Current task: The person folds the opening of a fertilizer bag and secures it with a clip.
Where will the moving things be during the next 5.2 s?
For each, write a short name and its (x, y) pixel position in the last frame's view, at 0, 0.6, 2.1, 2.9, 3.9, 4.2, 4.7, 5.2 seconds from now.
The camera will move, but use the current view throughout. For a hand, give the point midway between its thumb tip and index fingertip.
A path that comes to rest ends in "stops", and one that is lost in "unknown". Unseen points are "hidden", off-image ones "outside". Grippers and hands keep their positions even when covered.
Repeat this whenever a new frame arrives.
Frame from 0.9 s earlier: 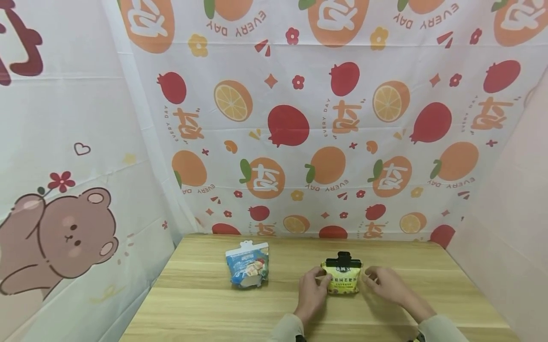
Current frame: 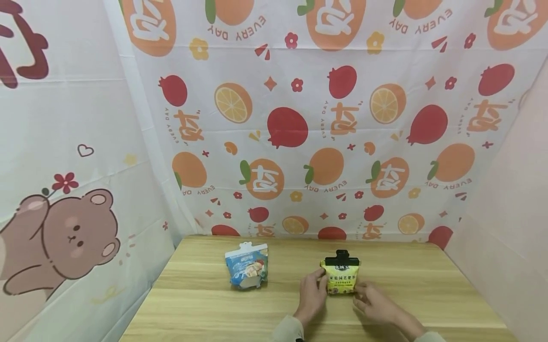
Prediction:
yellow fertilizer bag with black clip: (341, 275) (340, 273) (337, 272) (333, 273) (333, 272) (334, 270) stops
right hand: (340, 297) (340, 296) (339, 292) (336, 289) (333, 288) (332, 286) (333, 282) (333, 281)

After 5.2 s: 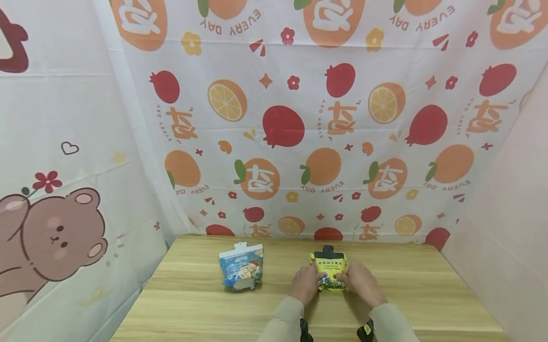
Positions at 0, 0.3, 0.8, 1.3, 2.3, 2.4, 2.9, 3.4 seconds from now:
left hand: (308, 274) (308, 274) (308, 272) (307, 268) (305, 271) (304, 272) (292, 260) (275, 253)
right hand: (329, 283) (329, 284) (328, 283) (327, 279) (329, 278) (329, 276) (334, 258) (323, 245)

